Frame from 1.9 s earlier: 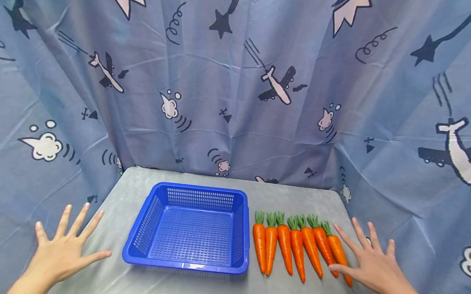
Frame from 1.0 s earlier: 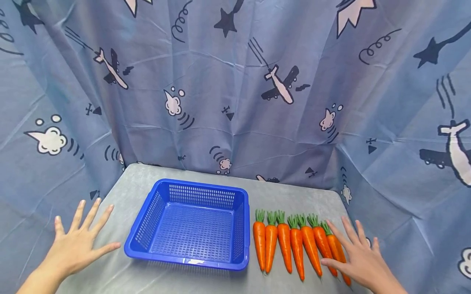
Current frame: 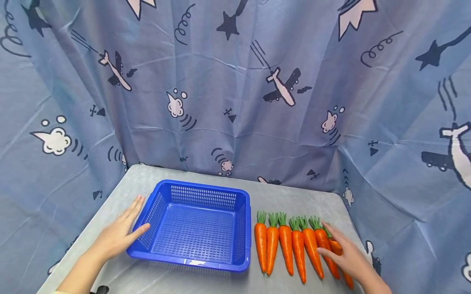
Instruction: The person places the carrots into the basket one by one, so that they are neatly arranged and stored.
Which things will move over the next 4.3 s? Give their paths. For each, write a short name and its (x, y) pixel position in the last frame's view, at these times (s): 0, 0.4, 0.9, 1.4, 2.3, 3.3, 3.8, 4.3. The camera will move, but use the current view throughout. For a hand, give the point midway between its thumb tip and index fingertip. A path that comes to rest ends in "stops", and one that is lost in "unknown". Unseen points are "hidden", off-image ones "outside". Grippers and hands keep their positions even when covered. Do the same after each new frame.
orange carrot with green top: (338, 252) (338, 252) (338, 252) (338, 252) (340, 257) (334, 232) (324, 225) (308, 223)
left hand: (156, 210) (163, 210) (159, 215) stops
right hand: (326, 234) (332, 229) (338, 228) (339, 230) (337, 237) (343, 215) (334, 208) (318, 205)

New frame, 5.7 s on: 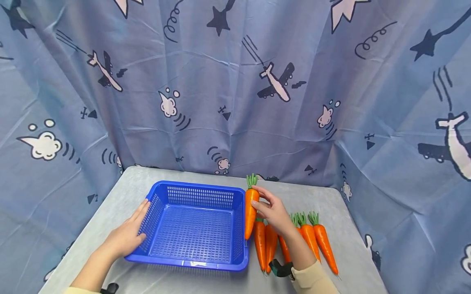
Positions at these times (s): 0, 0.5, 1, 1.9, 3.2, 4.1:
orange carrot with green top: (251, 210) (241, 207) (225, 205) (205, 203) (179, 209) (166, 219)
right hand: (260, 193) (249, 191) (234, 189) (214, 187) (187, 195) (175, 206)

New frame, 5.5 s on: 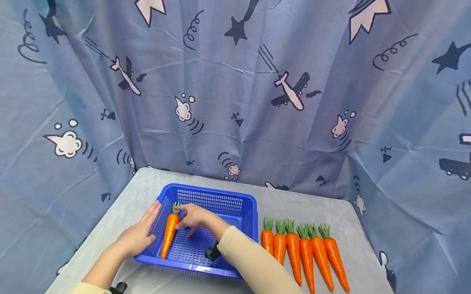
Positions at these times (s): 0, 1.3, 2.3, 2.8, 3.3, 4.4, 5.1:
right hand: (183, 218) (209, 208) (235, 208) (246, 208) (258, 205) (290, 212) (323, 223)

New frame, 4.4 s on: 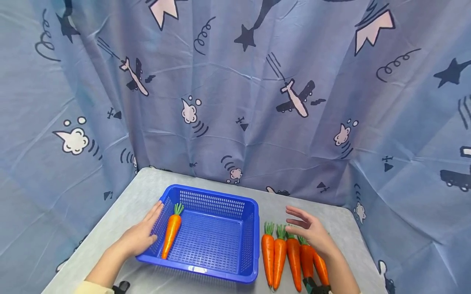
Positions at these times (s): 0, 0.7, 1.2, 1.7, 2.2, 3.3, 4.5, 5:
orange carrot with green top: (323, 268) (323, 268) (323, 268) (323, 268) (323, 268) hidden (311, 235) (301, 228)
right hand: (293, 216) (324, 229) (340, 235) (345, 248) (340, 252) unknown

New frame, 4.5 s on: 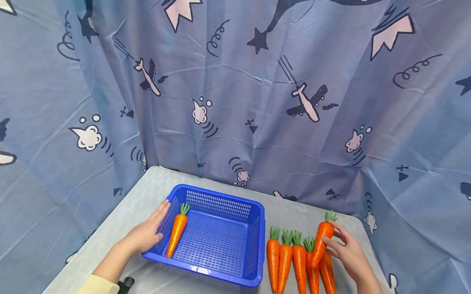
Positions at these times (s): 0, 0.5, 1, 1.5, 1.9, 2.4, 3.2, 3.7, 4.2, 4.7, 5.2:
orange carrot with green top: (321, 243) (309, 234) (294, 226) (283, 222) (275, 220) (265, 216) (248, 214) (241, 212) (231, 211) (216, 214) (207, 218)
right hand: (332, 227) (320, 217) (305, 210) (294, 208) (285, 205) (275, 201) (257, 200) (250, 196) (239, 197) (225, 200) (215, 203)

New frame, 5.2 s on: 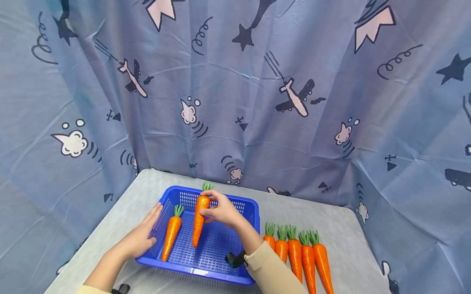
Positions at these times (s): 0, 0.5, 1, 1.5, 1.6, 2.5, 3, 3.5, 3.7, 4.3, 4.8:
orange carrot with green top: (200, 218) (190, 225) (185, 231) (183, 235) stops
right hand: (208, 203) (198, 210) (193, 216) (191, 221) (191, 222) (194, 217) (200, 210) (210, 206) (214, 203) (233, 199) (243, 202)

